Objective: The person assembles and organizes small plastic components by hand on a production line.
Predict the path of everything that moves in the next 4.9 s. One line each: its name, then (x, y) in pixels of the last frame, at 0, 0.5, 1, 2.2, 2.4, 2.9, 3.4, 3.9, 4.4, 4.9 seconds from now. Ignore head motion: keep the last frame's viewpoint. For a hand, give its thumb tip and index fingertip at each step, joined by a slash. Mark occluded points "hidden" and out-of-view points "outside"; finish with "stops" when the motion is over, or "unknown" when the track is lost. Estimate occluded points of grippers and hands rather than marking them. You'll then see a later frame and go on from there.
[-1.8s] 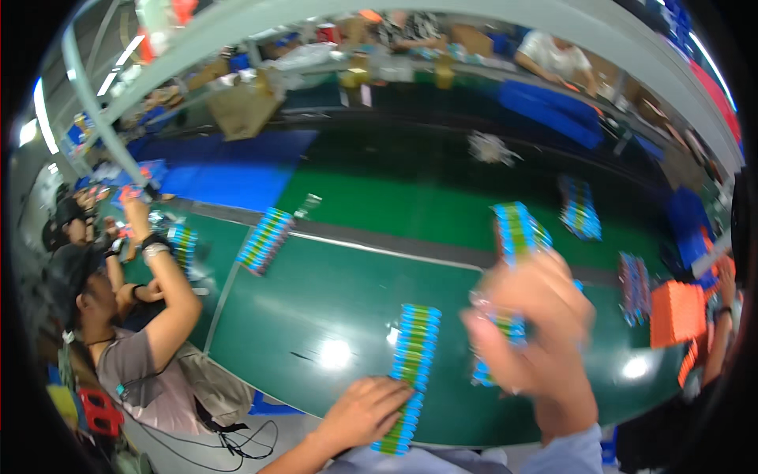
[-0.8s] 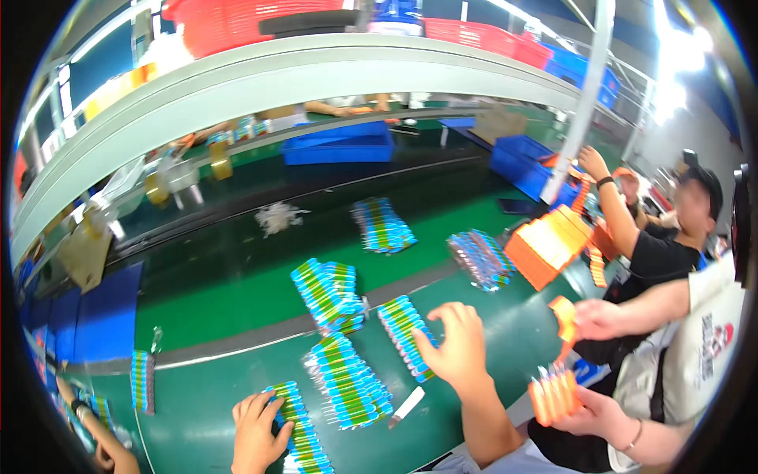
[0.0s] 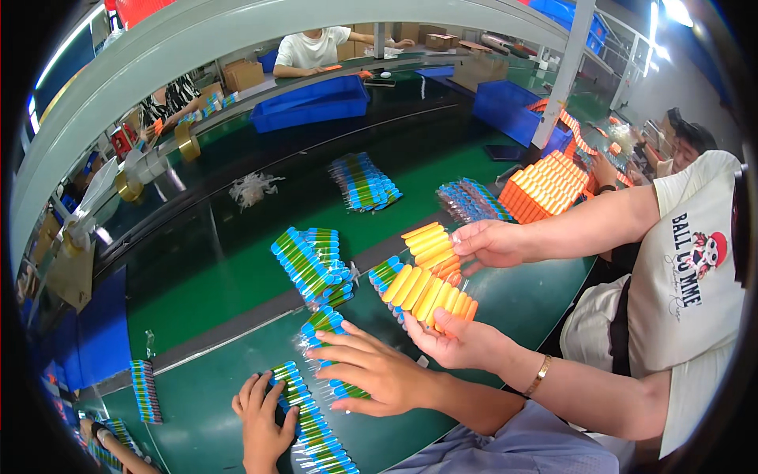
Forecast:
short blue-green strip of plastic pieces: (388, 280) (388, 280) (388, 280) (388, 280) (388, 280) (388, 280) (388, 280) (411, 293) (336, 335) (260, 330)
right hand: (337, 406)/(323, 376) (335, 404)/(329, 381) (336, 401)/(332, 382) (364, 376)/(356, 357) (359, 378)/(347, 355) (355, 346)/(346, 326) (408, 299)/(415, 275) (420, 284)/(426, 250) (354, 316)/(345, 289) (262, 321)/(249, 297)

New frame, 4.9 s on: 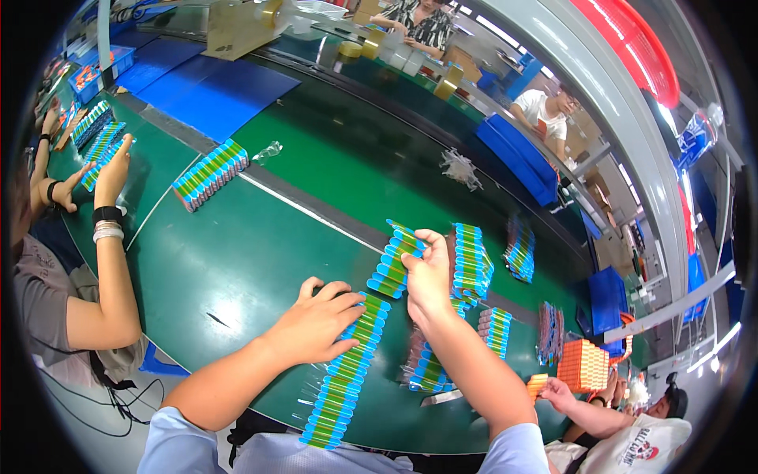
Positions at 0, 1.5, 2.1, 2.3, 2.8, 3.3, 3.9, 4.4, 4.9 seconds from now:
short blue-green strip of plastic pieces: (398, 261) (382, 262) (389, 252) stops
orange-backed blue-green strip: (429, 361) (429, 361) (429, 361) (429, 361) (429, 361) (432, 340) (446, 316) (447, 301) (421, 313)
left hand: (354, 344)/(361, 309) (354, 347)/(359, 312) (351, 341)/(362, 303) (352, 343)/(365, 311) (353, 345)/(368, 313) (427, 331)/(447, 307) (428, 331)/(447, 325) (385, 376)/(381, 347) (422, 311)/(421, 253)
right hand: (402, 255)/(415, 232) (398, 229)/(404, 202) (458, 296)/(466, 280) (451, 320)/(457, 305) (451, 329)/(460, 312) (453, 329)/(454, 307) (461, 324)/(456, 317) (461, 305)/(462, 295) (437, 319)/(438, 304)

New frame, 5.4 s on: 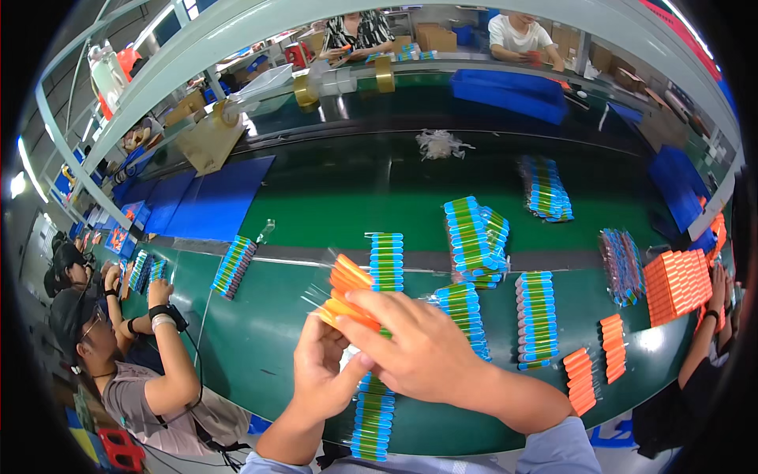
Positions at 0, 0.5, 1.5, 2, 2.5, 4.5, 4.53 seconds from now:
orange-backed blue-green strip: (352, 302) (389, 345) (360, 355) (360, 345) (359, 344) (351, 352) (352, 354)
left hand: (367, 350)/(350, 306) (368, 358)/(375, 353) (362, 353)/(360, 347) (366, 339)/(364, 342) (363, 340)/(367, 338) (366, 360)/(362, 347) (369, 362)/(364, 349)
right hand: (372, 350)/(356, 320) (377, 354)/(383, 327) (378, 352)/(385, 344) (388, 340)/(390, 338) (385, 343)/(382, 338) (372, 351)/(375, 348) (373, 352)/(376, 349)

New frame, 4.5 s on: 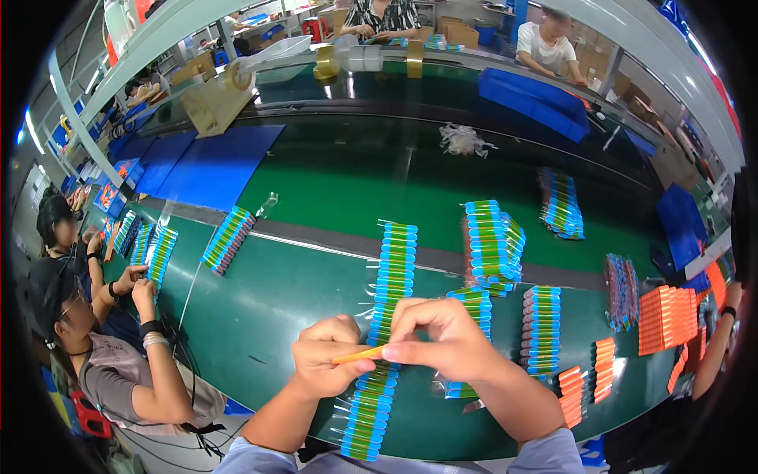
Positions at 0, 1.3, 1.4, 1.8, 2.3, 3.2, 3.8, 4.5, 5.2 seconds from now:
white-handled cutting blade: (475, 405) (475, 405) (475, 405) (475, 405) (475, 405) (466, 431) (435, 400) (431, 431) (455, 415)
long blue-green strip of plastic pieces: (373, 390) (373, 390) (373, 390) (373, 390) (373, 390) (376, 394) (368, 391) (391, 408) (366, 369)
short blue-green strip of plastic pieces: (397, 261) (397, 261) (397, 261) (397, 261) (397, 261) (397, 261) (356, 265) (406, 277) (367, 275)
orange-backed blue-green strip: (361, 354) (375, 341) (380, 345) (583, 259) (478, 342) stops
left hand: (379, 365)/(375, 350) (386, 360)/(396, 339) (386, 366)/(397, 349) (358, 368)/(355, 341) (366, 366)/(350, 332) (365, 402)/(360, 366) (360, 409)/(347, 382) (388, 428)/(381, 396) (368, 429)/(356, 369)
right hand: (388, 355)/(390, 351) (418, 356)/(406, 309) (411, 352)/(403, 311) (632, 266)/(652, 220) (513, 327)/(534, 286) (470, 430)/(472, 422) (438, 406)/(438, 391) (432, 425)/(430, 422) (464, 414)/(460, 410)

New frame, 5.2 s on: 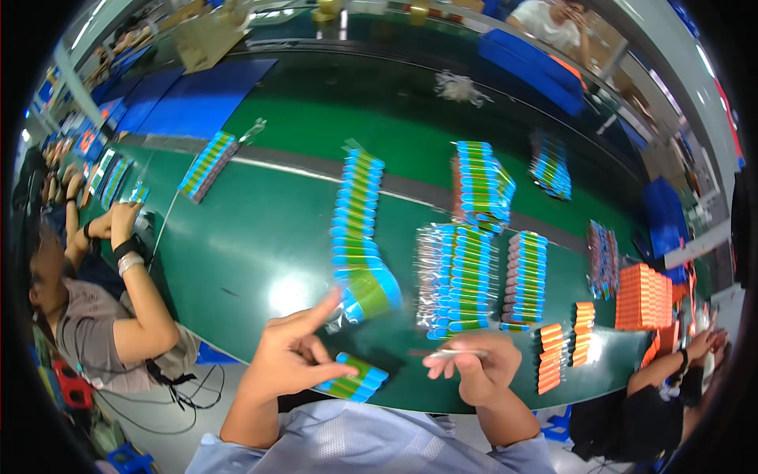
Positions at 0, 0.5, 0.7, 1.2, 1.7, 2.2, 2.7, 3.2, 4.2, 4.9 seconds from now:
white-handled cutting blade: (448, 353) (502, 383) (591, 331) (596, 319) (592, 330) (604, 322) (585, 308) (567, 313) (540, 333) (537, 318)
long blue-green strip of plastic pieces: (362, 278) (377, 253) (356, 276) (383, 245) stops
short blue-green strip of plastic pieces: (359, 193) (385, 194) (349, 185) (370, 179) stops
orange-backed blue-green strip: (469, 278) (469, 278) (469, 278) (469, 278) (468, 273) (493, 253) (502, 249) (502, 298) (476, 307) (474, 265)
short blue-green strip section: (354, 378) (403, 362) (490, 317) (513, 290) (521, 281) (528, 286) (510, 292) (507, 293) (470, 307) (465, 266)
left hand: (350, 371)/(340, 300) (349, 374)/(308, 268) (327, 325)/(322, 302) (413, 285)/(414, 261) (454, 253)/(468, 230) (469, 246)/(495, 207) (484, 306)/(482, 274) (474, 352)/(490, 287) (466, 289)/(476, 267) (451, 225)/(454, 215)
right hand: (456, 353)/(452, 349) (417, 361)/(457, 349) (510, 317)/(550, 311) (534, 289)/(563, 293) (534, 290)/(564, 295) (548, 289)/(573, 296) (529, 295)/(550, 291) (514, 294)/(535, 292) (477, 312)/(513, 306) (469, 317)/(501, 307)

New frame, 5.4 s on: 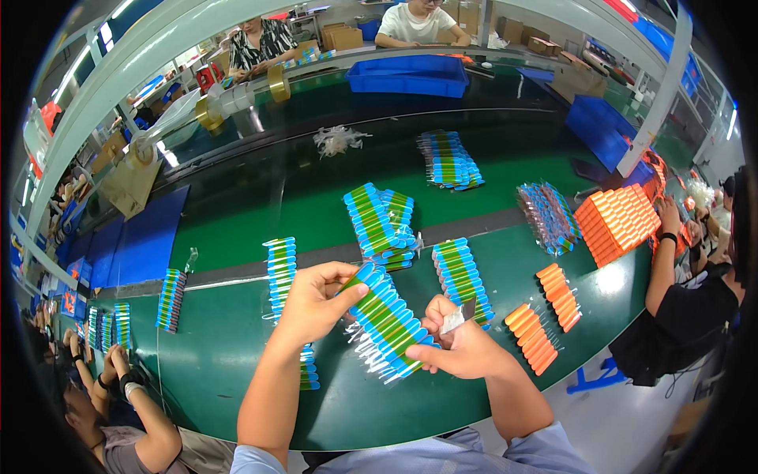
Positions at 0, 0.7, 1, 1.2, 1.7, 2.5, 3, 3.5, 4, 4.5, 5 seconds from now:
white-handled cutting blade: (457, 318) (423, 329) (462, 319) (459, 310) (474, 313) (441, 336) (440, 341) (445, 335) (442, 344) (440, 340) (452, 338)
left hand: (364, 285)/(365, 271) (370, 290)/(371, 272) (372, 290)/(368, 275) (373, 292)/(366, 271) (382, 348)/(393, 312) (370, 343)/(362, 333) (368, 339)/(371, 333) (362, 350)/(376, 340) (370, 347)/(367, 341) (374, 350)/(373, 346) (377, 352)/(377, 348)
right hand: (411, 353)/(435, 329) (411, 341)/(434, 319) (412, 338)/(442, 316) (411, 339)/(437, 313) (413, 334)/(441, 310) (396, 322)/(428, 308) (392, 330)/(420, 318) (390, 328)/(424, 312) (388, 329)/(423, 317) (391, 329)/(424, 312) (391, 325)/(429, 315)

